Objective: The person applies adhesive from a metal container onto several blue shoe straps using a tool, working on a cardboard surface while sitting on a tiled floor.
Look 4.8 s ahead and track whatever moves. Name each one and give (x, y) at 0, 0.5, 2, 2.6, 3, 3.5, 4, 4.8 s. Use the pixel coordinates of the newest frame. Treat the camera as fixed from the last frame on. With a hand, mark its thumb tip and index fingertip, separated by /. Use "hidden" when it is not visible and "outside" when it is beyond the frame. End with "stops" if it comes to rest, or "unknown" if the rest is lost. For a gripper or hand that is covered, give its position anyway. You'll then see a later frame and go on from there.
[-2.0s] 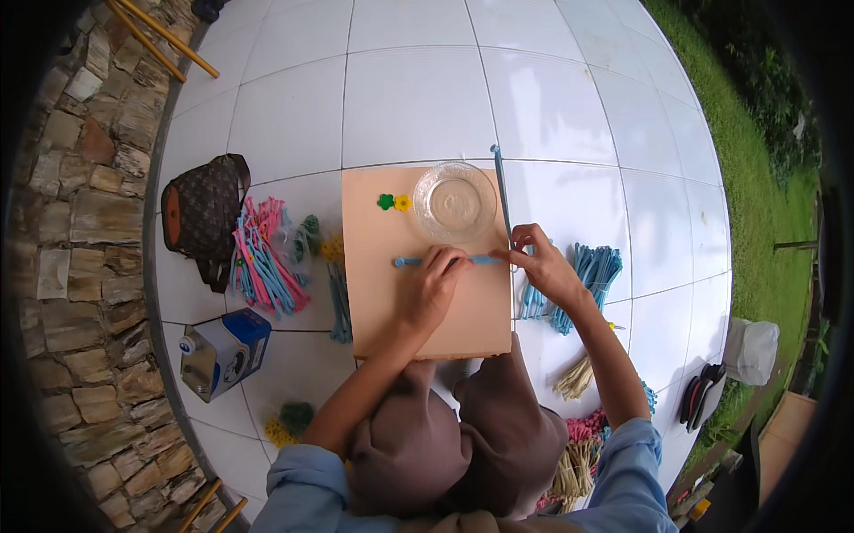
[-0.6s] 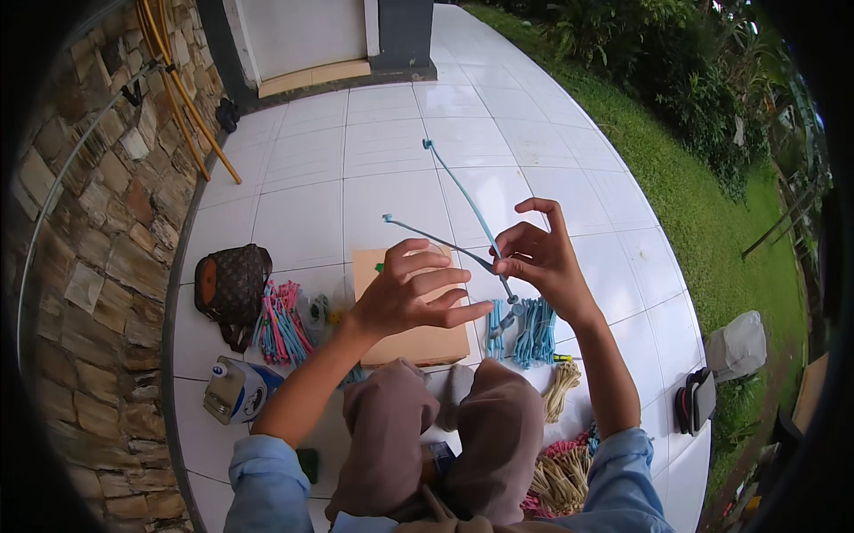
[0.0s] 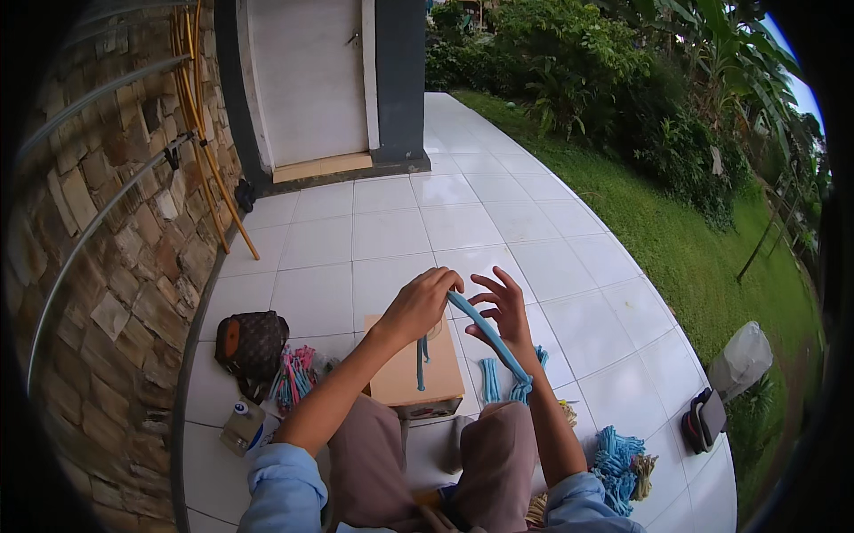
blue Y-shaped shoe strap: (456, 298) (476, 315) (492, 302) (476, 328) (493, 312) (487, 321) (468, 348) (453, 347)
left hand: (444, 295)/(458, 289) (474, 329)/(473, 324) (409, 269)/(417, 252) (453, 321)/(453, 326) (482, 317)/(480, 321) (474, 329)/(475, 329) (445, 352)/(448, 349) (438, 375)/(441, 357)
right hand: (465, 327)/(494, 267) (526, 277)/(523, 251) (495, 297)/(513, 254) (478, 339)/(470, 295) (508, 312)/(509, 282) (498, 327)/(504, 293) (474, 346)/(481, 330) (460, 344)/(470, 329)

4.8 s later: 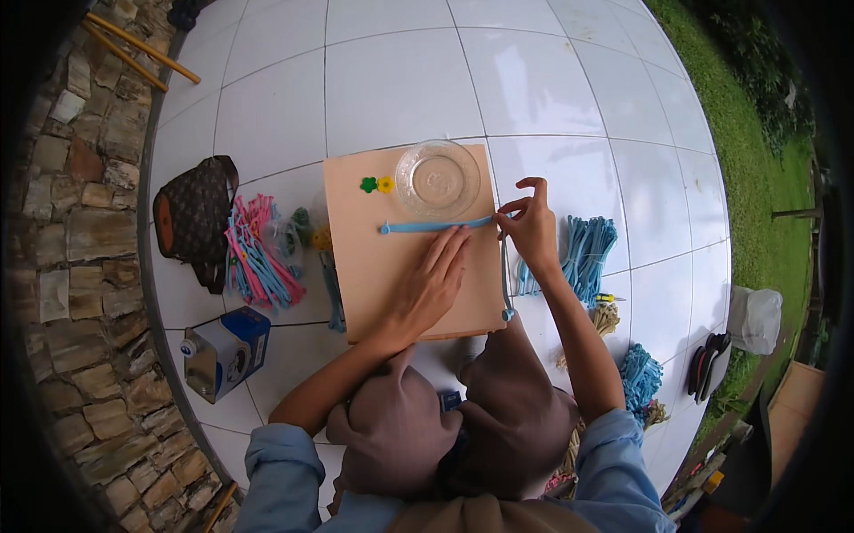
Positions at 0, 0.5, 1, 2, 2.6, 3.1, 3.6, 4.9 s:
left hand: (458, 270)/(466, 240) (466, 277)/(460, 232) (463, 277)/(458, 232) (461, 277)/(458, 231) (462, 276)/(460, 237) (463, 276)/(460, 240) (464, 277)/(459, 239) (463, 274)/(455, 254)
right hand: (501, 213)/(521, 188) (496, 223)/(512, 200) (498, 223)/(509, 203) (501, 232)/(510, 218) (509, 242)/(474, 221) (507, 241)/(475, 217) (493, 229)/(457, 183) (507, 233)/(487, 210)

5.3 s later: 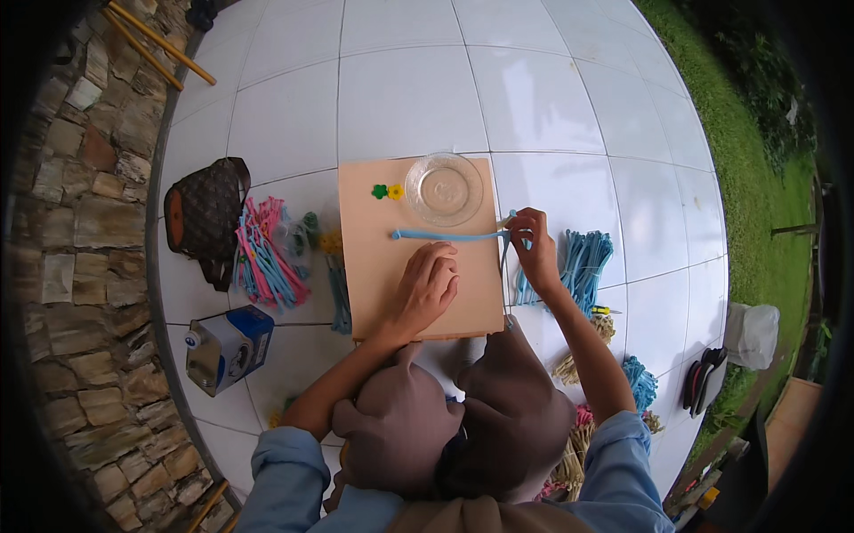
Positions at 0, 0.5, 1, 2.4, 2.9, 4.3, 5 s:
blue Y-shaped shoe strap: (496, 235) (576, 266) (271, 284) hidden hidden hidden hidden
small bunch of blue shoe straps: (526, 286) (526, 286) (526, 286) (526, 286) (526, 286) (705, 328) (693, 288)
left hand: (452, 277)/(452, 265) (534, 297)/(566, 229) (224, 245)/(249, 241) (456, 306)/(469, 280) (534, 250)/(537, 250) (595, 290)/(623, 237) (621, 329)/(620, 301)
right hand: (514, 233)/(519, 211) (592, 263)/(644, 226) (280, 275)/(291, 210) (549, 288)/(552, 267) (562, 267)/(562, 258) (705, 293)/(724, 289) (678, 279)/(695, 273)

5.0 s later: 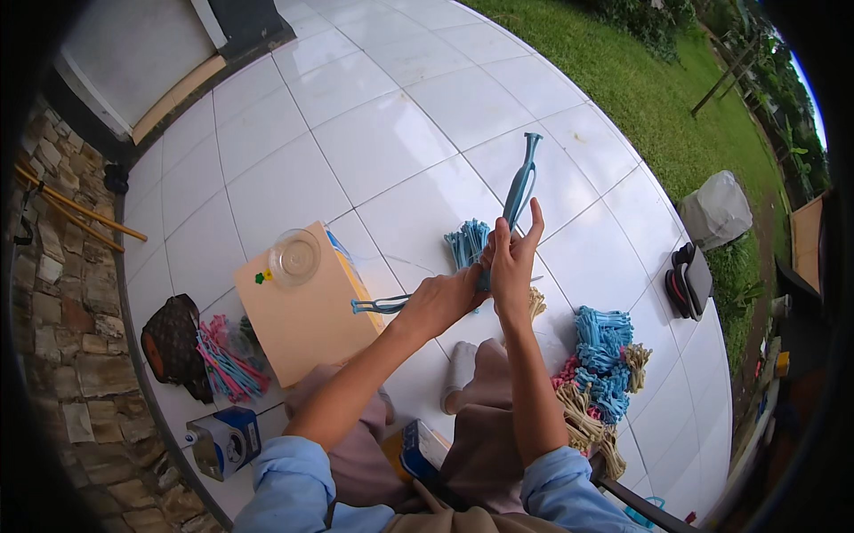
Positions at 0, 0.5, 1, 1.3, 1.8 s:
small bunch of blue shoe straps: (510, 220) (528, 200) (447, 222) (410, 216) (414, 205)
left hand: (483, 295)/(469, 272) (446, 256)/(441, 245) (448, 230)/(450, 223) (423, 228)/(420, 223) (345, 239)/(362, 244)
right hand: (498, 221)/(533, 204) (517, 216)/(566, 199) (467, 250)/(491, 206) (430, 245)/(468, 191) (447, 247)/(474, 208)

